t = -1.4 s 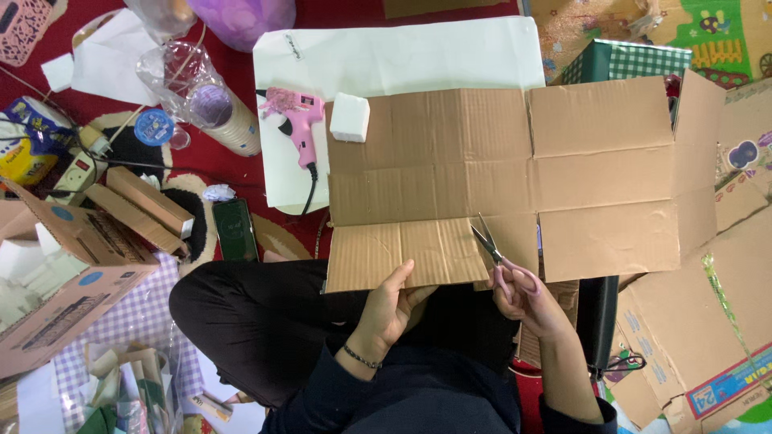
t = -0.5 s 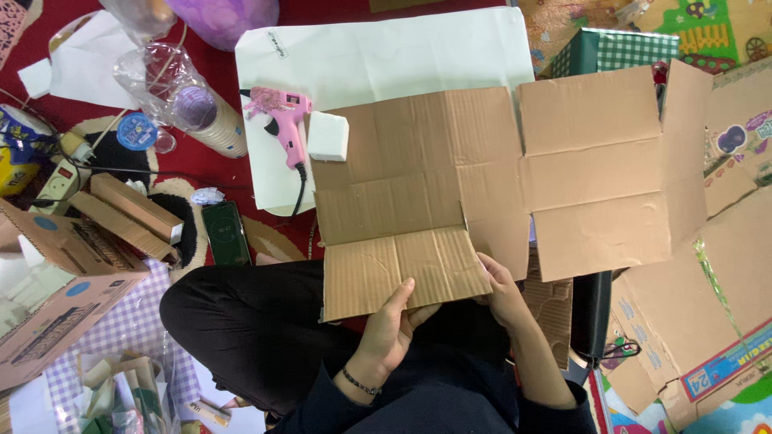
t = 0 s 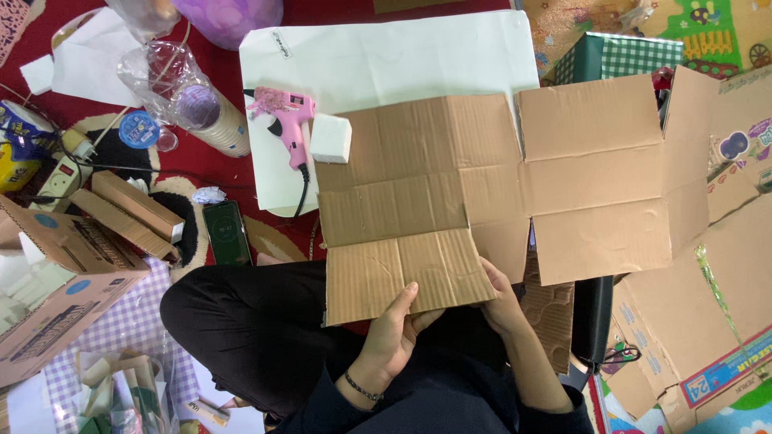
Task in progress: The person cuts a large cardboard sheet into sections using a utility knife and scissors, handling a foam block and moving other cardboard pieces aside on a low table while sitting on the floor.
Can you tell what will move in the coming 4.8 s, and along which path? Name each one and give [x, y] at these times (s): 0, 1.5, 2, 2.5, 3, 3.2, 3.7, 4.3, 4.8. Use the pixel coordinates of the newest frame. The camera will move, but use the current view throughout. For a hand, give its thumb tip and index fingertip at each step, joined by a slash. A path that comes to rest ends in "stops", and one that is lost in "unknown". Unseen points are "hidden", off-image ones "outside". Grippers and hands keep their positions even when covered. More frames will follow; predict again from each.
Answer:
pink-handled scissors: hidden [475, 240] [469, 250] [481, 253] [506, 253] [501, 239] [500, 243] [489, 248] [492, 258]
large flattened cardboard box: [519, 190] [512, 187] [514, 189] [513, 189] [527, 191] [527, 180] [529, 168] [520, 176] [526, 178]
left hand: [417, 292]/[418, 276] [407, 290]/[412, 272] [398, 282]/[408, 271] [399, 399]/[424, 386] [486, 120]/[464, 98] [483, 103]/[466, 89] [473, 97]/[465, 91] [464, 110]/[456, 112] [463, 113]/[457, 110]
right hand: [467, 281]/[459, 264] [473, 251]/[457, 235] [463, 254]/[445, 245] [473, 252]/[456, 250] [499, 266]/[493, 245] [498, 257]/[488, 234] [497, 259]/[483, 232] [493, 265]/[476, 242] [487, 271]/[477, 251]

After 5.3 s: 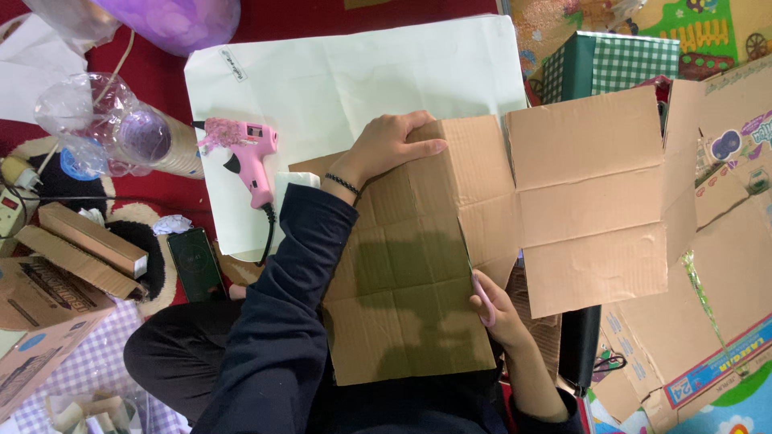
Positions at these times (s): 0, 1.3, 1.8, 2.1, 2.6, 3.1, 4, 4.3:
pink-handled scissors: [478, 286] [477, 275] [477, 271] [477, 259] [473, 257] [473, 253] stops
left hand: [446, 150]/[440, 140] [444, 161]/[439, 144] [444, 161]/[440, 143] [434, 138]/[443, 137] [430, 139]/[440, 137] [429, 139]/[440, 136] [431, 143]/[431, 145] [427, 141]/[428, 153]
right hand: [472, 299]/[465, 274] [465, 284]/[454, 263] [465, 282]/[460, 267] [465, 271]/[456, 251] [463, 271]/[457, 259] [465, 264]/[462, 258] stops

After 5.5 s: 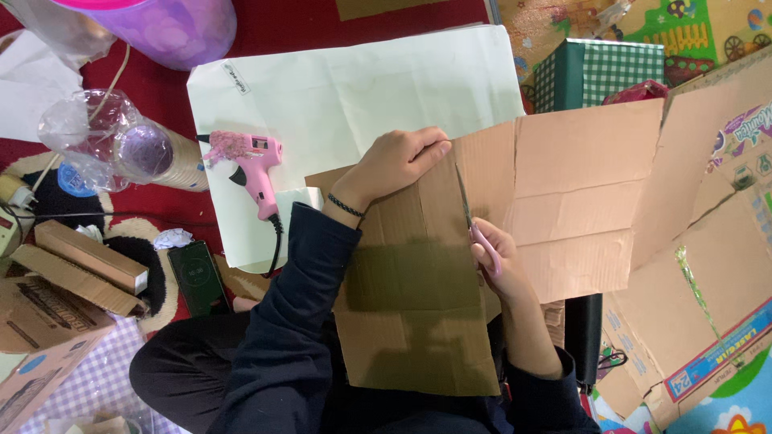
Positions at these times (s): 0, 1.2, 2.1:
pink-handled scissors: [475, 233] [465, 235] [581, 137]
left hand: [448, 150]/[442, 164] [441, 153]/[431, 171] [474, 130]/[465, 136]
right hand: [472, 248]/[474, 249] [455, 250]/[465, 256] [541, 153]/[554, 149]

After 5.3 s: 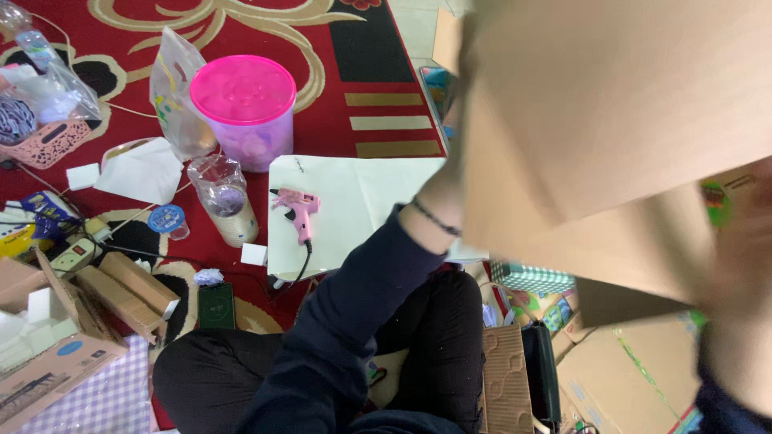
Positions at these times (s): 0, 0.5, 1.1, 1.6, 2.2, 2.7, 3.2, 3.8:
pink-handled scissors: hidden [416, 287] [452, 334] [401, 321] [401, 327] [400, 324] [398, 315] [396, 310]
large flattened cardboard box: [591, 139] [425, 211] stops
left hand: [482, 79]/[563, 97] [322, 236]/[314, 230] [375, 307]/[382, 307] [383, 302]/[388, 314] [383, 306]/[387, 319] stops
right hand: [749, 204]/[733, 164] [398, 288]/[424, 285] [434, 346]/[435, 335] [394, 338]/[392, 342] [393, 343]/[396, 348] [389, 337]/[394, 343] [389, 327]/[393, 333] [388, 320]/[389, 330]

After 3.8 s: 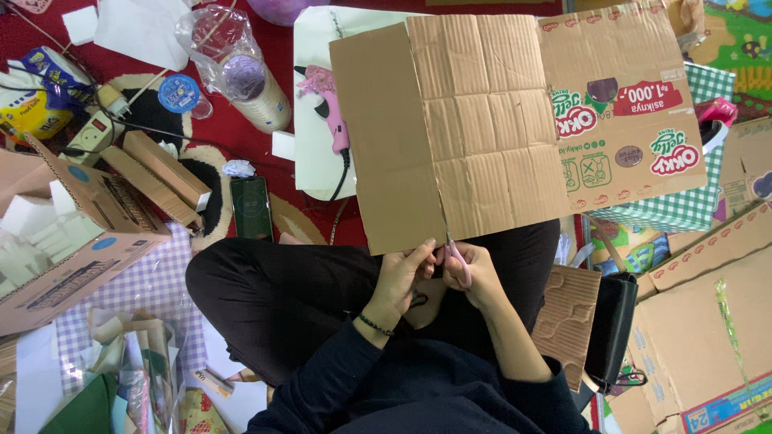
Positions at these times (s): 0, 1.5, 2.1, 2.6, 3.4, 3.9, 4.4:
pink-handled scissors: [451, 247] [604, 234] [596, 246] [563, 231] outside outside hidden
large flattened cardboard box: [514, 125] [583, 138] [449, 160] [449, 154] [724, 162] [769, 247] hidden
rectangular cardboard panel: hidden [500, 127] [501, 124] [502, 116] outside [460, 121] [478, 121]
left hand: [436, 242]/[436, 256] [155, 284]/[161, 284] [485, 240]/[527, 217] [489, 240]/[532, 195] [212, 143]/[120, 104] [394, 177]/[387, 158] [426, 182]/[392, 141]
right hand: [440, 261]/[439, 266] [574, 225]/[573, 240] [596, 221]/[582, 226] [544, 216]/[542, 226] outside outside unknown

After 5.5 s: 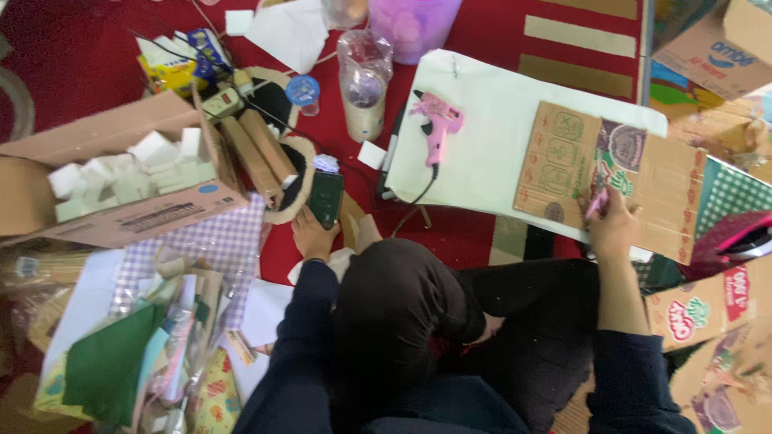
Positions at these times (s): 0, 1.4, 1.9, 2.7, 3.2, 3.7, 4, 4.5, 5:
pink-handled scissors: [598, 200] [580, 196] [584, 203] [583, 197] [585, 198] [585, 199] [589, 198] [579, 205] [579, 204]
rectangular cardboard panel: [609, 178] [590, 175] stops
black smartphone: [323, 199] [281, 287] [281, 287] [270, 283] [208, 220] outside [230, 16] [286, 43] [284, 48]
left hand: [345, 222]/[297, 190] [272, 320]/[270, 316] [310, 307]/[260, 310] [255, 297]/[255, 286] [222, 266]/[196, 245] [85, 72]/outside [249, 101]/[199, 46] [276, 100]/[257, 47] [292, 135]/[247, 62]
right hand: [579, 193]/[601, 179] [578, 200]/[588, 186] [578, 200]/[598, 187] [577, 212]/[593, 188] [579, 212]/[597, 186] [569, 199]/[589, 185] [581, 204]/[598, 183] [572, 212]/[591, 191] [572, 210]/[589, 194]

